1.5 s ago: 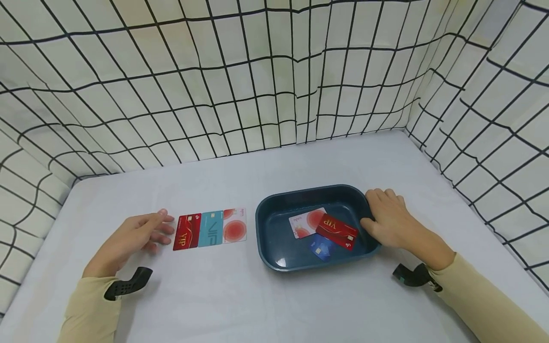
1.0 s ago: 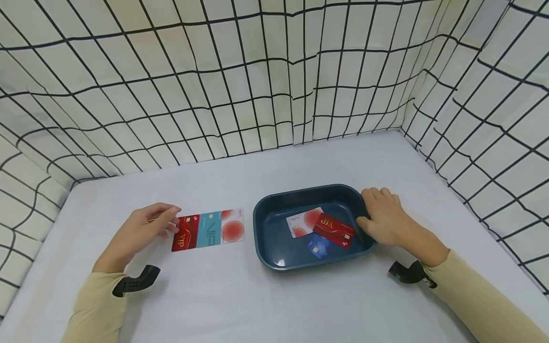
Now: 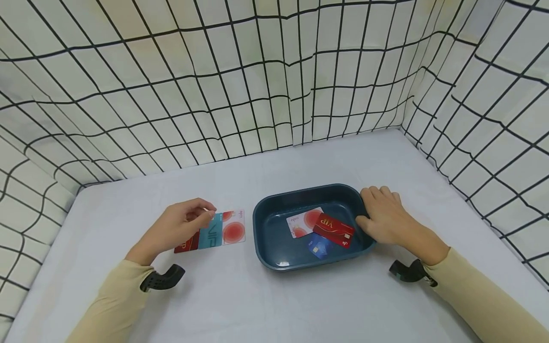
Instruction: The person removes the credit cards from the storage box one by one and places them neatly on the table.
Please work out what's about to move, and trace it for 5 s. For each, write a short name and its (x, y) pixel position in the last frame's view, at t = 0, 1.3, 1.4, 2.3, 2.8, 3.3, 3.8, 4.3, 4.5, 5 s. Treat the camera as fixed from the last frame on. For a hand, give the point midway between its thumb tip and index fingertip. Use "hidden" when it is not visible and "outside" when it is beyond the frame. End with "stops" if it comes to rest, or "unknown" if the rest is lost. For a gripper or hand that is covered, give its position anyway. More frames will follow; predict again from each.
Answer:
left hand: (205, 213) (270, 200) (274, 201) (301, 206) (311, 211) (320, 216) (325, 219) stops

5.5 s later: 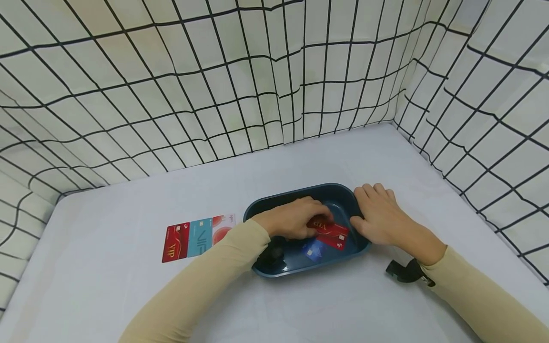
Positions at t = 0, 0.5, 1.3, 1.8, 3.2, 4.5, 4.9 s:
red VIP card: (329, 233) (330, 236) (324, 246) (316, 248) (325, 245) (329, 237) (329, 236)

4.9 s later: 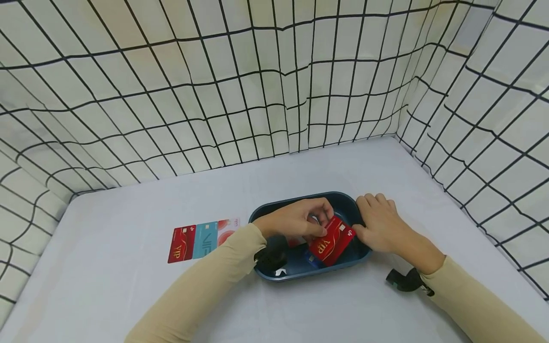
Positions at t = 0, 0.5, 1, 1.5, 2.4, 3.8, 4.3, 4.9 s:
red VIP card: (332, 241) (331, 240) (328, 242) (322, 241) (312, 246) (271, 257) (249, 262) (238, 259)
left hand: (318, 225) (315, 224) (311, 227) (304, 226) (295, 231) (252, 241) (230, 248) (218, 246)

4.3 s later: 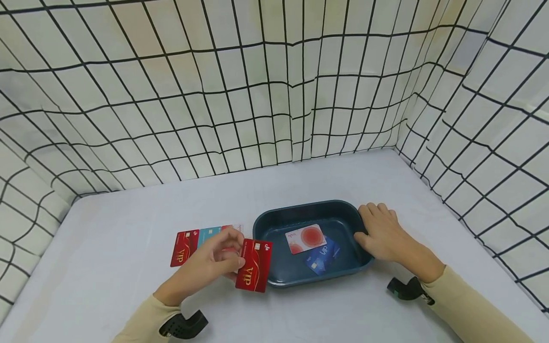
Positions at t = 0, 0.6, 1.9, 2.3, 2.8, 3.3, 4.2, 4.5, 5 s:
red VIP card: (254, 266) (244, 262) (210, 244) (197, 240) (188, 240) (181, 242) (164, 242) (161, 245) (159, 247)
left hand: (235, 252) (224, 249) (191, 234) (179, 231) (169, 230) (163, 232) (146, 233) (146, 237) (143, 237)

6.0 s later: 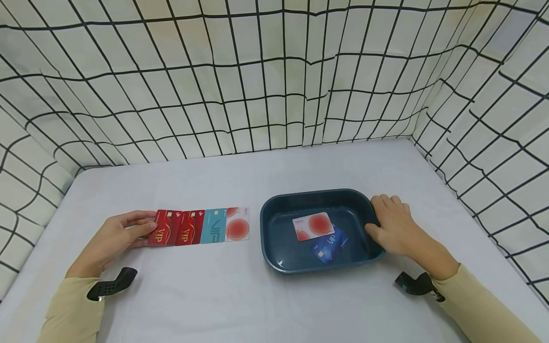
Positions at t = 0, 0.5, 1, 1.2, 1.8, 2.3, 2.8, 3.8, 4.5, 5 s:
left hand: (149, 217) (148, 217) (147, 217) (146, 217) (143, 218) (150, 210) (173, 202) (229, 196) (275, 209) (297, 219)

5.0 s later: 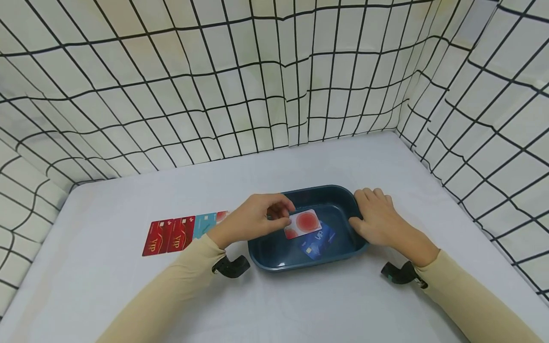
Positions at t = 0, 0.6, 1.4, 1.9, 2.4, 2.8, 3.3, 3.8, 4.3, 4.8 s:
white card with red circles: (302, 224) (302, 224) (302, 224) (302, 224) (305, 225) (304, 225) (311, 231) (311, 232) (315, 234) (316, 235)
left hand: (281, 217) (292, 222) (308, 216) (305, 222) (304, 219) (301, 221) (304, 221) (307, 223) (306, 226) (305, 230)

